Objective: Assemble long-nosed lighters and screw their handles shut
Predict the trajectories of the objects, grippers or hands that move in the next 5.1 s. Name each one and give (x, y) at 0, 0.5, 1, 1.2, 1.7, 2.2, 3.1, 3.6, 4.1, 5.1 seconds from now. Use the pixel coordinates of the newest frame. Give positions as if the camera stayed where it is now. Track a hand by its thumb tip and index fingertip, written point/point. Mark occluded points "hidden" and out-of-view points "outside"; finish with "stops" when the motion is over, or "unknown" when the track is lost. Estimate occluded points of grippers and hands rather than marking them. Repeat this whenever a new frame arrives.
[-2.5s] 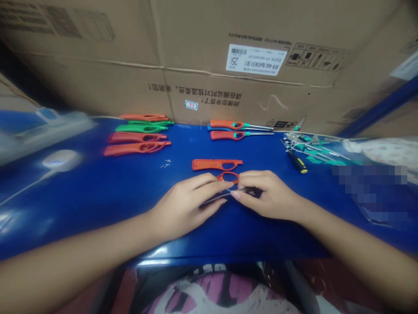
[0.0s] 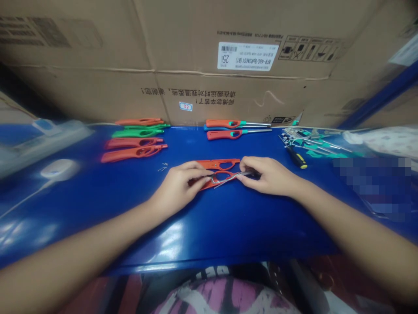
metal lighter nozzle with teal tip and wires: (249, 174) (250, 171) (250, 179) (250, 180) (250, 180) (252, 178) (243, 183) stops
right hand: (240, 177)/(246, 175) (240, 174)/(247, 174) (242, 181)/(245, 182) (245, 179)/(245, 183) (243, 179)/(245, 183) (238, 180)/(241, 185) (230, 187)/(229, 186) (229, 187)/(232, 186) (231, 189)/(234, 187) (232, 189)/(233, 190)

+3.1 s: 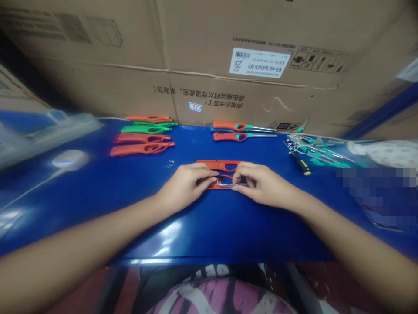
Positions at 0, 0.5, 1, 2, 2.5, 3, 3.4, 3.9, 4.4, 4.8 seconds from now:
red lighter handle half-shell: (217, 183) (217, 183) (217, 183) (217, 183) (218, 183) (219, 190) stops
metal lighter nozzle with teal tip and wires: (248, 185) (246, 185) (247, 185) (245, 186) (245, 185) (254, 188) (254, 189) (257, 185) stops
left hand: (215, 179)/(222, 176) (215, 178)/(221, 177) (216, 180)/(221, 178) (213, 180)/(219, 183) (211, 189)/(219, 186) (217, 195)/(224, 190) (215, 196)/(220, 190) (209, 196)/(224, 193) stops
right hand: (235, 188)/(234, 187) (234, 188)/(237, 187) (236, 190)/(239, 188) (237, 190)/(238, 191) (237, 187)/(236, 188) (232, 186)/(232, 189) (233, 186)/(233, 187) (234, 196)/(230, 195) stops

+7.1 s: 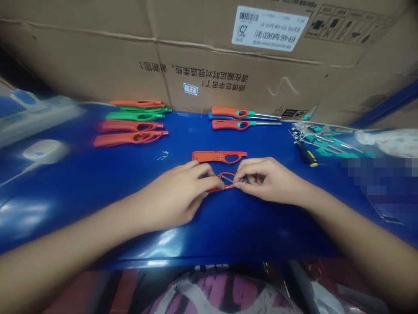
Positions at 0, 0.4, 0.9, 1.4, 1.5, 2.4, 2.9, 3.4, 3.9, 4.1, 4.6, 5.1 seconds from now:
left hand: (209, 191)/(225, 190) (209, 191)/(225, 192) (210, 190)/(228, 190) (209, 190)/(228, 189) (209, 190)/(228, 189) (210, 191)/(221, 184) (211, 188)/(221, 186) (207, 188)/(231, 184) (203, 191)/(231, 185) (203, 191)/(233, 184) (208, 188)/(230, 186) (212, 187)/(229, 187)
right hand: (237, 185)/(237, 188) (238, 185)/(236, 188) (237, 184)/(236, 188) (237, 184)/(237, 188) (237, 184)/(236, 189) (245, 185)/(243, 187) (248, 184)/(245, 181) (248, 185)/(244, 186) (241, 189)/(239, 189) (241, 183)/(240, 183) (240, 182)/(236, 183) (239, 185)/(235, 189)

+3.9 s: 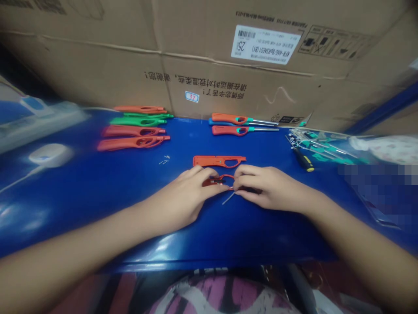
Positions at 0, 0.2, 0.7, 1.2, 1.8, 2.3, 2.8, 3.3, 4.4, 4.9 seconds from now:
metal lighter nozzle with teal tip and wires: (252, 184) (252, 184) (250, 184) (251, 186) (251, 186) (255, 187) (266, 182) (273, 182) (273, 182) hidden
teal plastic trigger: hidden hidden hidden hidden hidden hidden hidden hidden (246, 166) (230, 180)
left hand: (204, 194)/(231, 189) (204, 194)/(233, 188) (209, 191)/(229, 189) (212, 191)/(229, 191) (213, 190)/(228, 191) (212, 190)/(225, 190) (207, 192)/(232, 187) (210, 196)/(231, 191) (213, 189)/(220, 180) (213, 190)/(220, 182)
right hand: (240, 192)/(238, 193) (240, 187)/(239, 187) (239, 186)/(235, 187) (238, 189)/(235, 192) (239, 190)/(234, 193) (242, 192)/(235, 194) (251, 177)/(242, 175) unknown

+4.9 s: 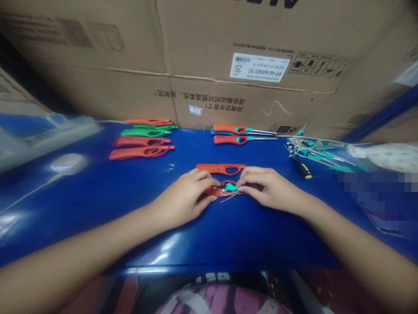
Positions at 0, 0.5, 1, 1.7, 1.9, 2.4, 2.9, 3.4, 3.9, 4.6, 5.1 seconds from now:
red lighter handle half-shell: (216, 190) (216, 195) (215, 198) (214, 199) (216, 199) (218, 195) stops
teal plastic trigger: (230, 187) (228, 191) (227, 195) stops
left hand: (215, 196)/(221, 188) (215, 200)/(222, 192) (216, 203)/(224, 195) (214, 204)/(222, 195) (214, 204)/(229, 189) (212, 205)/(230, 197) (215, 205)/(231, 198) (213, 204)/(229, 203) (213, 204)/(229, 203) (210, 205)/(229, 203) (213, 203)/(231, 204)
right hand: (240, 187)/(236, 190) (239, 194)/(236, 198) (238, 199)/(236, 204) (239, 204)/(233, 204) (240, 205)/(234, 203) (243, 204)/(236, 205) (243, 201)/(241, 203) (239, 204)/(238, 205) (240, 201)/(237, 203) (244, 201)/(240, 206) (245, 199)/(241, 205)

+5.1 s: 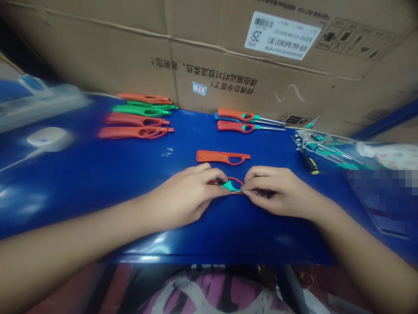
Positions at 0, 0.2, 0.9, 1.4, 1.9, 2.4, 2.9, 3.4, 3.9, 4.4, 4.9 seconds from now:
red lighter handle half-shell: (219, 185) (219, 185) (220, 186) (225, 186) (225, 185) (227, 184) (227, 186) (229, 186) (221, 188) (213, 190) (213, 190)
small white and metal lighter part: hidden hidden hidden hidden hidden hidden (317, 123) (302, 116) (232, 171) (220, 170) (220, 175)
left hand: (215, 193)/(234, 195) (213, 194)/(232, 195) (213, 194)/(233, 196) (213, 196)/(229, 193) (217, 199)/(231, 192) (222, 193)/(230, 191) (221, 198)/(232, 196) (221, 193)/(228, 190) (232, 183)/(242, 175) (219, 163)/(211, 184) (224, 171)/(222, 180)
right hand: (250, 192)/(245, 197) (251, 192)/(246, 197) (246, 188)/(246, 192) (248, 188)/(246, 191) (247, 191)/(244, 190) (277, 155)/(270, 155) (306, 126)/(309, 123) (297, 117)/(301, 114) (224, 188)/(226, 182) (237, 199)/(232, 197) (231, 188)/(232, 186)

